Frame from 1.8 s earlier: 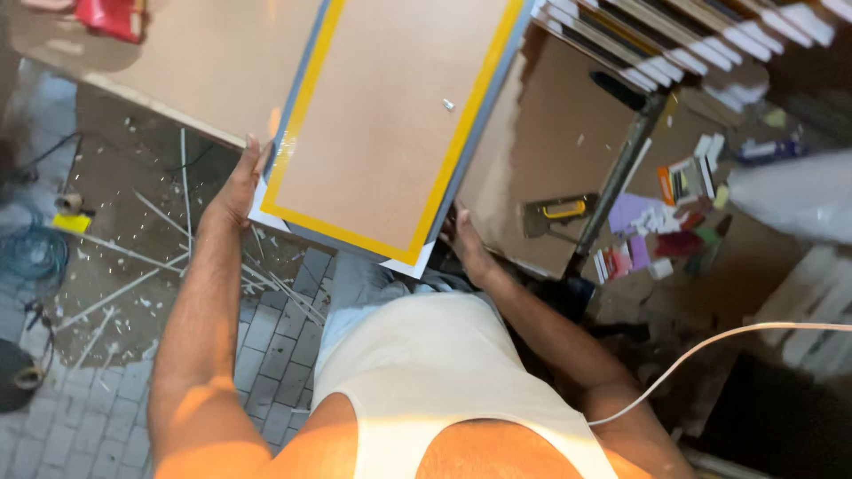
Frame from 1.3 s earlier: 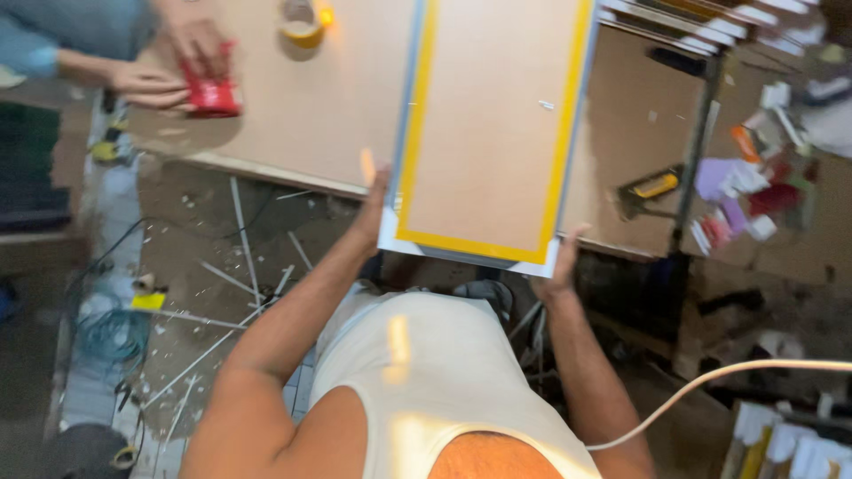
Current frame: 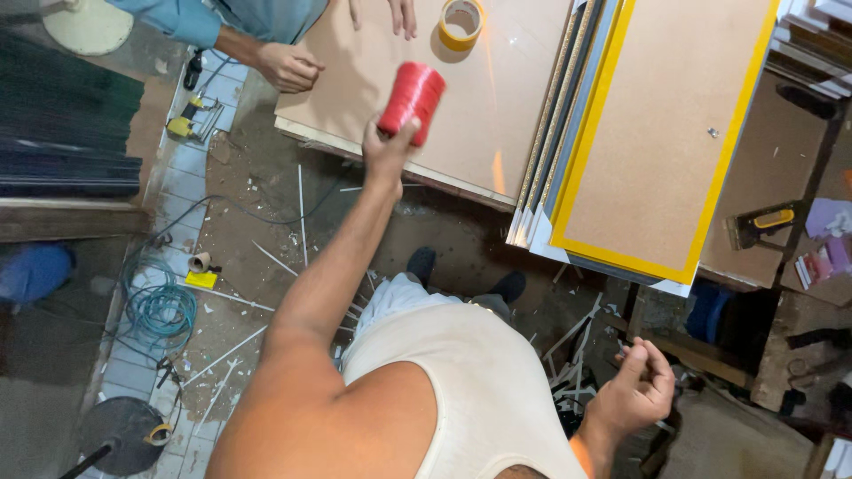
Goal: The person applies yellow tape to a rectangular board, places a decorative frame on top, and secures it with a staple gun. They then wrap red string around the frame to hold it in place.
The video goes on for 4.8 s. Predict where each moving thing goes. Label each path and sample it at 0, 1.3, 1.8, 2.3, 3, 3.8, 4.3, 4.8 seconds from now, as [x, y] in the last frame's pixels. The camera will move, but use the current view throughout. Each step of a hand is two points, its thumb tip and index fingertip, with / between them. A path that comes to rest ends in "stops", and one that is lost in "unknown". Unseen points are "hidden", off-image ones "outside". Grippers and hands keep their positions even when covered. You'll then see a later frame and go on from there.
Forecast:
spool of red string: [411, 102] [556, 302] [555, 302] [562, 297] [582, 303] [576, 291] [581, 262] [579, 257]
left hand: [417, 116]/[395, 104] [515, 335]/[526, 269] [523, 363]/[524, 276] [527, 343]/[527, 266] [558, 350]/[553, 287] [537, 307]/[543, 288] [556, 310]/[562, 286] [566, 312]/[565, 288]
right hand: [642, 345]/[645, 339] [542, 351]/[572, 352] [542, 354]/[566, 358] [557, 350]/[608, 342] [557, 409]/[564, 403] [555, 383]/[565, 355] [569, 317]/[590, 311] [570, 311]/[588, 308]

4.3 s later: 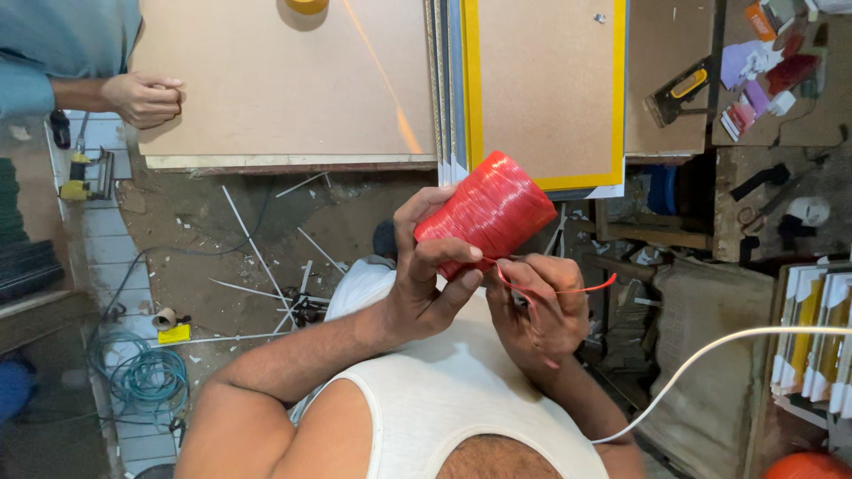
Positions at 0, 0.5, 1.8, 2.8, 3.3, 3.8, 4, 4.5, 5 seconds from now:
spool of red string: [485, 213] [481, 207] [583, 110] [580, 95] [574, 99] [569, 103] [569, 106] [577, 115] [572, 116]
black utility knife: hidden hidden outside outside [659, 110] [656, 125] [656, 126] [651, 124] [646, 121]
left hand: [478, 269]/[471, 247] [487, 267]/[472, 249] [569, 139]/[569, 127] [579, 113]/[584, 104] [570, 111]/[570, 106] [554, 102]/[544, 111] [555, 104]/[544, 115] [545, 123]/[540, 128] [525, 162]/[526, 164]
right hand: [494, 270]/[508, 260] [494, 263]/[510, 254] [647, 117]/[665, 108] outside [614, 150]/[604, 111] [599, 171]/[597, 126] [598, 162]/[611, 115] [579, 152]/[619, 117] [585, 143]/[613, 115]

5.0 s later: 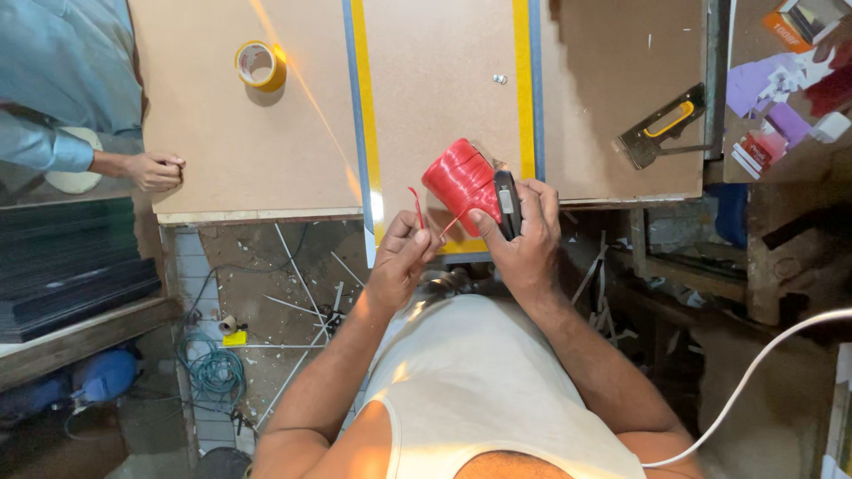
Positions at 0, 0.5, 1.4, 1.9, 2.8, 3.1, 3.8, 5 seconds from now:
spool of red string: [465, 186] [453, 187] [351, 473] outside outside outside outside outside
black utility knife: [507, 202] [497, 162] [401, 367] hidden hidden hidden hidden hidden
left hand: [423, 232]/[425, 234] [443, 223]/[428, 156] [398, 449]/outside outside outside outside outside outside
right hand: [470, 216]/[506, 185] [476, 183]/[484, 155] [373, 446]/[365, 452] outside outside outside outside outside

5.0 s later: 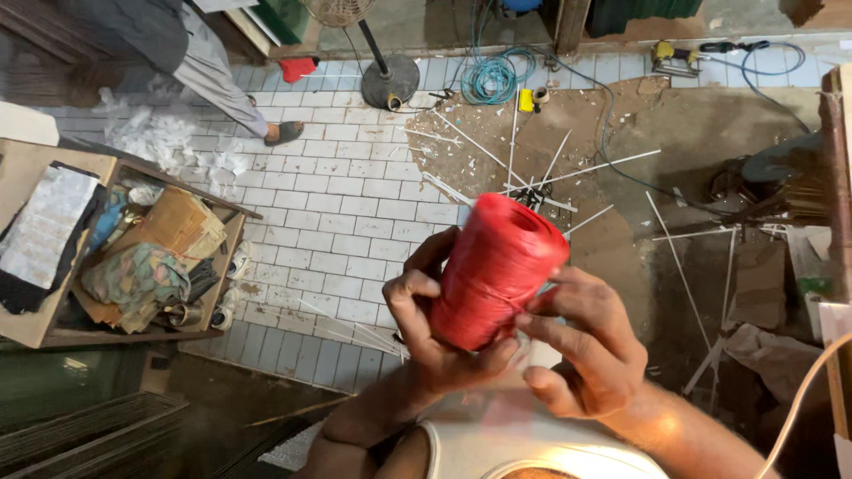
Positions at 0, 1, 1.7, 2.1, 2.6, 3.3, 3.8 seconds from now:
spool of red string: [495, 271] [513, 293] [531, 311] [535, 300] [530, 296] [517, 280] [491, 279]
left hand: [511, 338]/[436, 286] [539, 359]/[451, 257] [516, 373]/[471, 250] [524, 358]/[481, 243] [524, 357]/[477, 239] [526, 322]/[458, 253] [479, 336]/[462, 215]
right hand: [515, 356]/[529, 316] [550, 336]/[570, 326] [572, 329]/[588, 321] [559, 321]/[596, 311] [567, 320]/[602, 317] [546, 319]/[556, 302] [589, 248]/[583, 249]

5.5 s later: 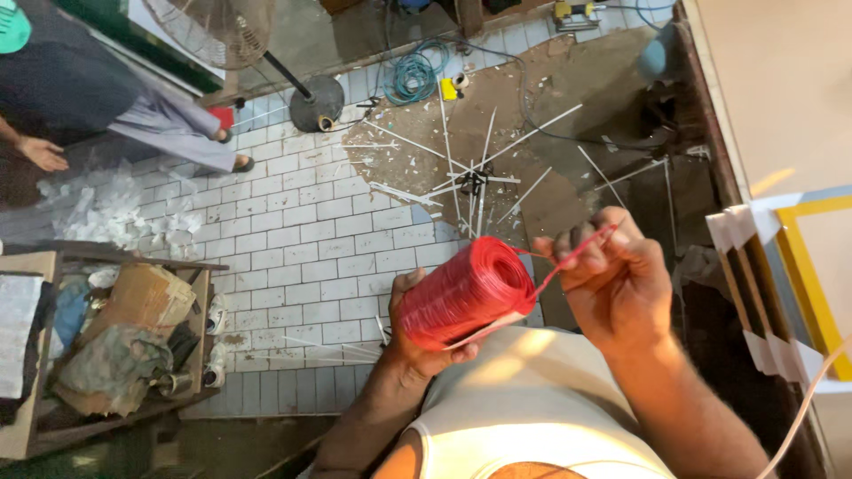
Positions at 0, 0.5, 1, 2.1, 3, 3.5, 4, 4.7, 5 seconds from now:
spool of red string: [466, 295] [510, 216] [766, 45] outside [822, 89] [826, 38] [851, 33] outside outside
left hand: [415, 269]/[480, 260] [459, 213]/[476, 202] [717, 44]/[697, 15] outside [834, 167]/[846, 160] [820, 74]/outside [851, 79]/outside [834, 128]/outside [786, 222]/[765, 222]

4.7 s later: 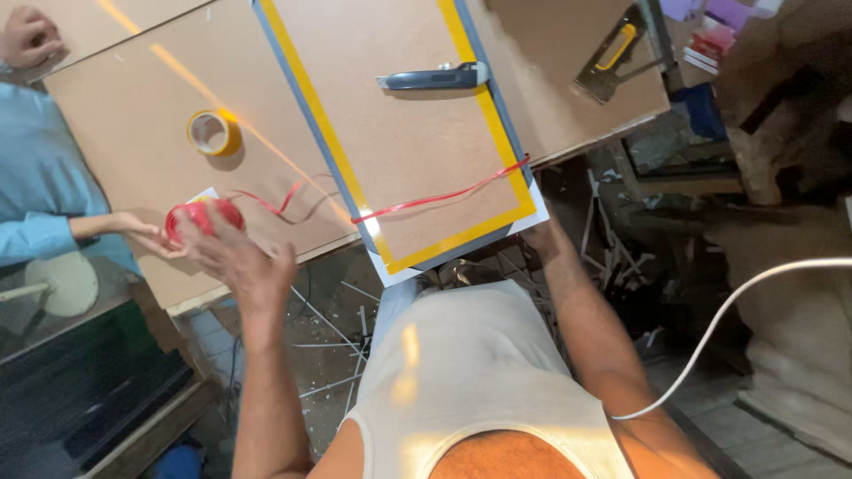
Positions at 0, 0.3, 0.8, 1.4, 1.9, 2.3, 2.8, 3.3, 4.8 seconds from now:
spool of red string: [204, 221] [187, 237] stops
left hand: [282, 236]/[213, 211] [375, 238]/[372, 222] [397, 271]/[386, 237] [410, 240]/[403, 231] [397, 231]/[397, 223] [350, 258]/[352, 251] [367, 268]/[364, 257] [367, 265]/[367, 255] [330, 232]/[349, 251]
right hand: [508, 186]/[497, 158] [520, 174]/[506, 157] [533, 215]/[519, 192] [418, 231]/[414, 217] [303, 301]/[302, 289] [366, 273]/[378, 280] [357, 264]/[359, 258] [371, 239]/[391, 246] [382, 243]/[383, 269]

